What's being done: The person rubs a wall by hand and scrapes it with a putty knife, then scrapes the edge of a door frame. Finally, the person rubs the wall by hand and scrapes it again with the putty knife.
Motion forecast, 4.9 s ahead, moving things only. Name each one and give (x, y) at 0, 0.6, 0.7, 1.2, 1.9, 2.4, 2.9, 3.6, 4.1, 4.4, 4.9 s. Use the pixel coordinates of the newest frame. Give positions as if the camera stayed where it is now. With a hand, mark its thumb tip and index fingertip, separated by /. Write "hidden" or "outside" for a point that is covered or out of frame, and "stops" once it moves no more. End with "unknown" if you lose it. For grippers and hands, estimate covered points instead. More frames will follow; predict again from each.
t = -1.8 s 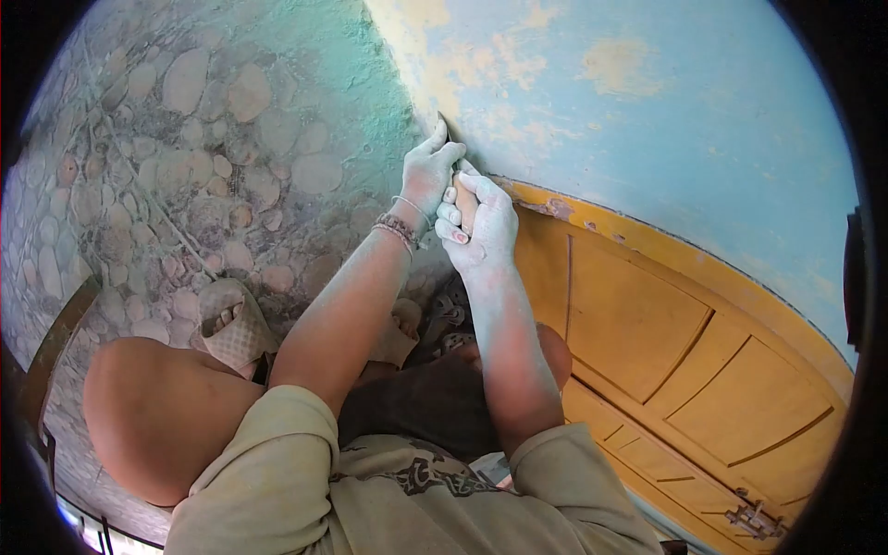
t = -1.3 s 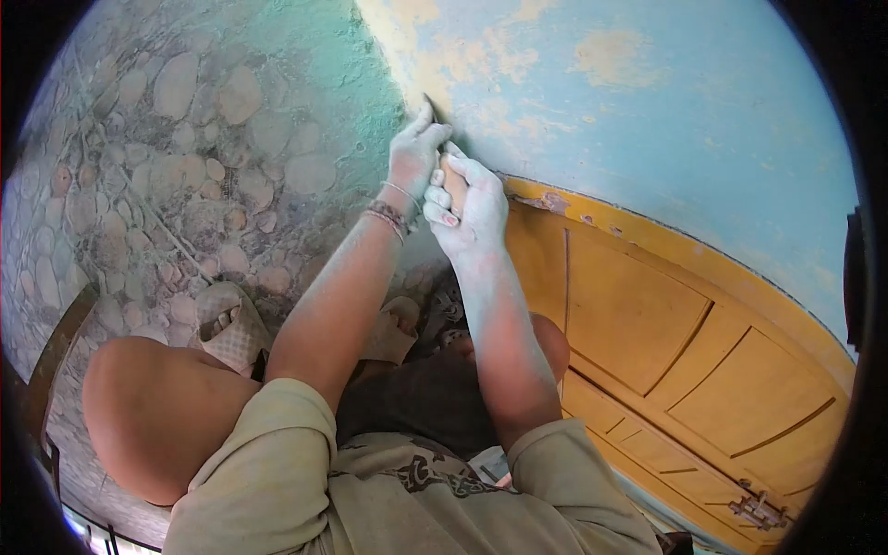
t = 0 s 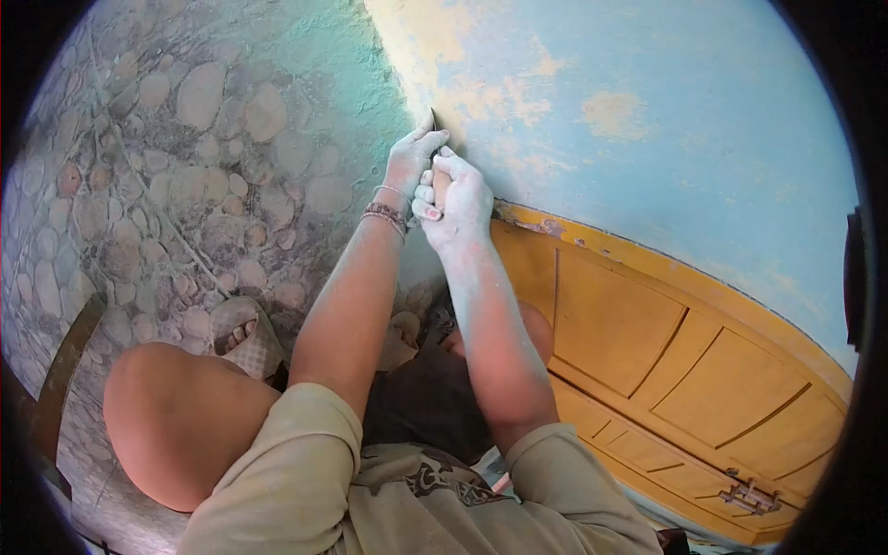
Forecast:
putty knife with wooden handle: (438, 157) (448, 145) (440, 138) (463, 148) (458, 132) (465, 136) (483, 124) (488, 120) (486, 89) (485, 83) (456, 54)
left hand: (441, 129)/(432, 116) (444, 125)/(442, 118) (446, 124)/(446, 118) (469, 127)/(460, 111) (466, 105)/(460, 86) (469, 105)/(458, 84) (489, 87)/(478, 68) (498, 86)/(484, 59) (500, 50)/(486, 30) (497, 42)/(484, 22) (470, 19)/(459, 6)
right hand: (441, 154)/(434, 144) (455, 148)/(446, 137) (450, 142)/(442, 132) (466, 169)/(456, 149) (456, 145)/(449, 130) (460, 155)/(450, 137) (483, 133)/(468, 111) (486, 134)/(475, 107) (486, 109)/(477, 83) (484, 98)/(476, 73) (454, 66)/(443, 48)

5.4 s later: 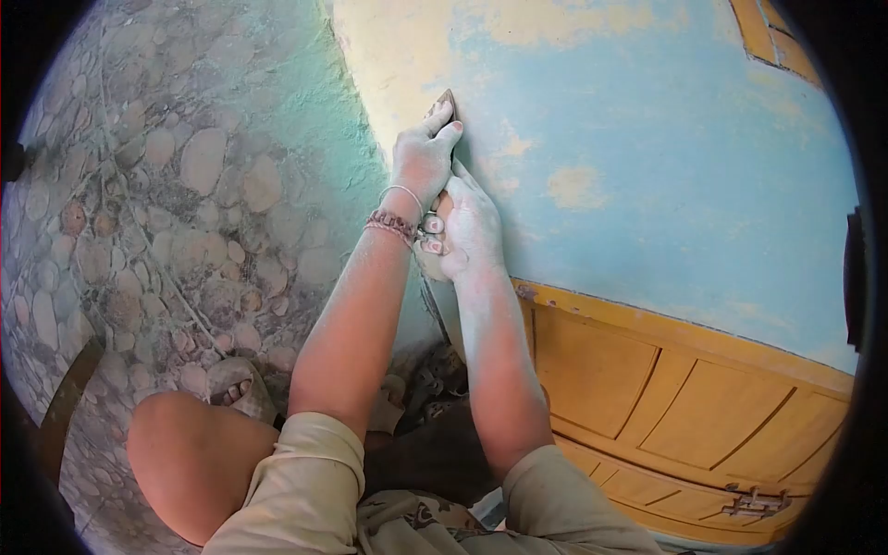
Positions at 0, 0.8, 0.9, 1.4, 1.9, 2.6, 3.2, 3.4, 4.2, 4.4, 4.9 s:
putty knife with wooden handle: (451, 160) (451, 159) (442, 142) (427, 139) (455, 115) (499, 230) (475, 223) (490, 265) (488, 254) (498, 283) (510, 298)
left hand: (455, 121)/(445, 103) (458, 125)/(448, 101) (448, 108)/(440, 87) (437, 108)/(429, 92) (462, 79)/(456, 59) (505, 202)/(496, 167) (481, 186)/(469, 162) (494, 217)/(483, 198) (494, 223)/(482, 216) (502, 251)/(491, 242) (514, 279)/(496, 260)
right hand: (447, 169)/(439, 143) (445, 172)/(436, 146) (439, 156)/(431, 135) (426, 155)/(420, 135) (451, 127)/(438, 110) (497, 250)/(489, 228) (479, 250)/(466, 236) (496, 286)/(484, 268) (497, 283)/(484, 259) (506, 308)/(493, 282) (522, 328)/(509, 297)

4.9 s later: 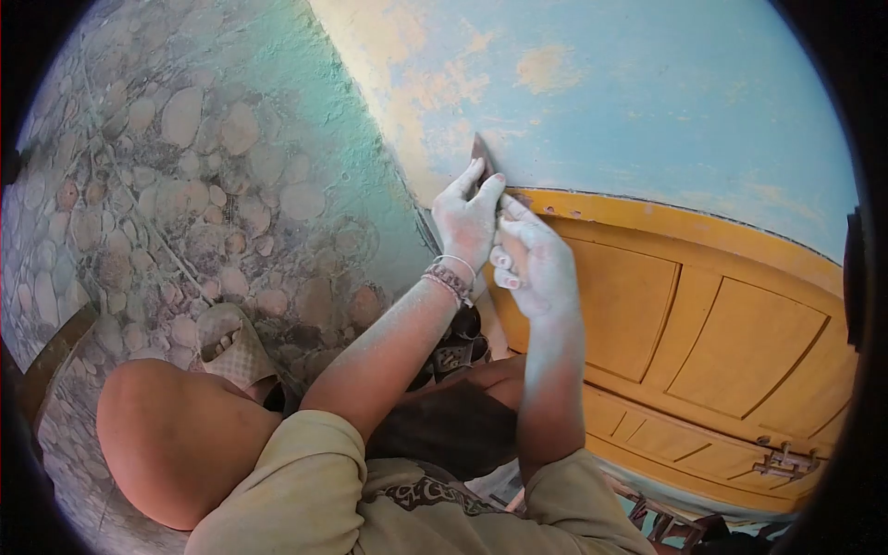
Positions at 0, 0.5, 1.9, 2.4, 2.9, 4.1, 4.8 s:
putty knife with wooden handle: (495, 197) (497, 169) (372, 114) (364, 97) (357, 89) (419, 227) (432, 244)
left hand: (498, 177)/(479, 163) (485, 140)/(472, 133) (373, 103)/(376, 103) (359, 88)/(364, 87) (354, 84)/(362, 81) (391, 192)/(400, 196) (404, 217)/(411, 223)
right hand: (509, 221)/(495, 197) (515, 169)/(501, 161) (367, 111)/(371, 113) (354, 87)/(356, 87) (348, 75)/(351, 74) (420, 247)/(417, 231) (434, 268)/(438, 252)

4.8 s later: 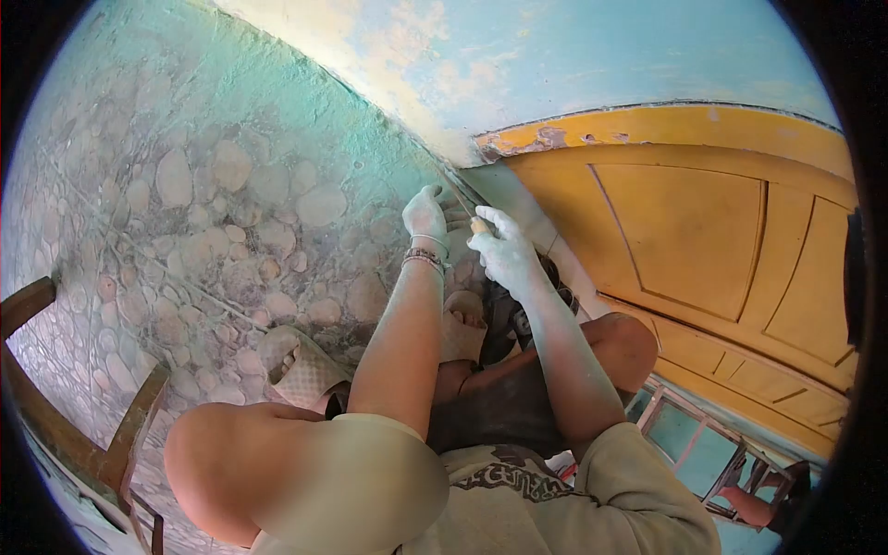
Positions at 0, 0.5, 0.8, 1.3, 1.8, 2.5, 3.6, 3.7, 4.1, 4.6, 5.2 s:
putty knife with wooden handle: (469, 211) (487, 210) (484, 214) (488, 210) (469, 202) (517, 207) (508, 179) (498, 196) (522, 193) (504, 199) (547, 229)
left hand: (433, 187)/(444, 190) (463, 219)/(469, 224) (451, 217)/(456, 219) (436, 219)/(437, 213) (437, 219)/(438, 215) (414, 213)/(414, 203) (425, 206)/(426, 196) (422, 205)/(423, 194) (425, 203)/(423, 190) stops
right hand: (477, 238)/(480, 216) (504, 233)/(500, 223) (493, 235)/(492, 224) (504, 236)/(499, 233) (463, 233)/(467, 244) (513, 234)/(517, 240) (498, 213)/(499, 213) (483, 226)/(485, 225) (507, 222)/(506, 220) (498, 228)/(499, 214) (560, 252)/(558, 237)

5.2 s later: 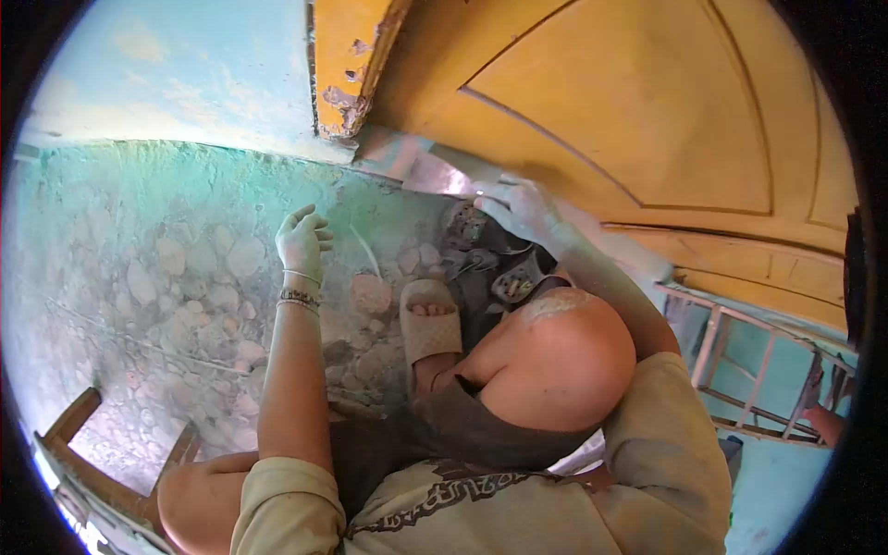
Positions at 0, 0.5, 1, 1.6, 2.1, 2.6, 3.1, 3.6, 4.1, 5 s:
putty knife with wooden handle: (459, 185) (426, 167) (429, 167) (420, 156) (414, 177) (422, 189) (504, 190) (517, 194) (415, 171) (337, 241)
left hand: (314, 217)/(313, 205) (332, 228)/(327, 219) (327, 206)/(320, 197) (328, 229)/(324, 219) (333, 232)/(327, 220) (330, 234)/(326, 224) (316, 236)/(312, 226) (319, 234)/(313, 224) (324, 239)/(320, 228) (307, 224)/(307, 222)
right hand: (485, 204)/(479, 188) (451, 179)/(441, 171) (449, 177)/(440, 170) (438, 164)/(431, 153) (439, 184)/(432, 175) (449, 204)/(443, 195) (526, 207)/(520, 196) (529, 210)/(524, 199) (442, 178)/(435, 169) (425, 222)/(431, 197)

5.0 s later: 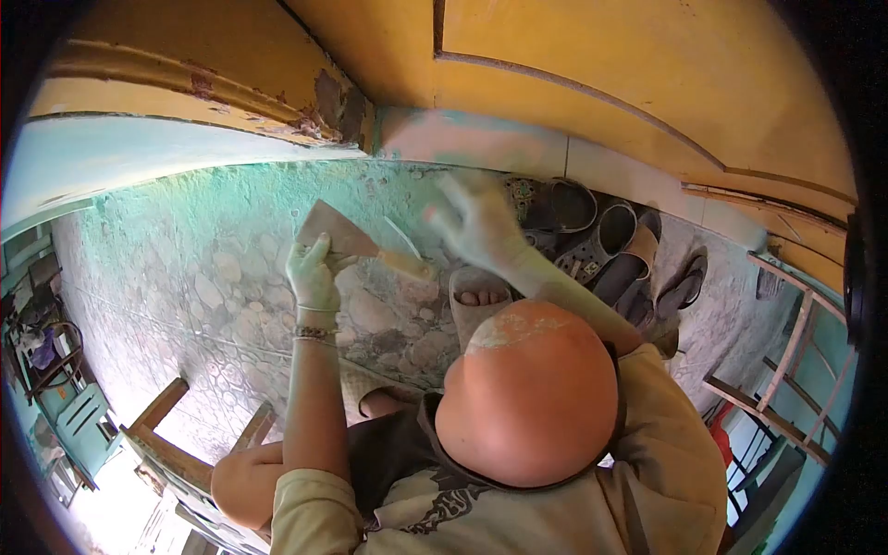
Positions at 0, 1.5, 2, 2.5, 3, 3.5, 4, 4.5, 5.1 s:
putty knife with wooden handle: (361, 243) (356, 273) (350, 280) (352, 275) (350, 276) (385, 237) (466, 194) (337, 209) (279, 194)
dark clog with charms: (548, 204) (548, 204) (560, 219) (592, 264) stops
left hand: (325, 233)/(327, 229) (324, 256)/(326, 251) (320, 261)/(319, 261) (319, 260)/(322, 250) (314, 262)/(316, 254) (354, 228)/(356, 226) (361, 202)/(370, 202) (309, 210)/(314, 206) (286, 182)/(291, 157)
right hand: (445, 215)/(451, 183) (396, 176)/(387, 155) (488, 202)/(531, 157) (517, 166)/(573, 148) (362, 219)/(372, 170) (418, 264)/(417, 236) (488, 203)/(498, 209) (353, 208)/(367, 204) (257, 242)/(269, 205)

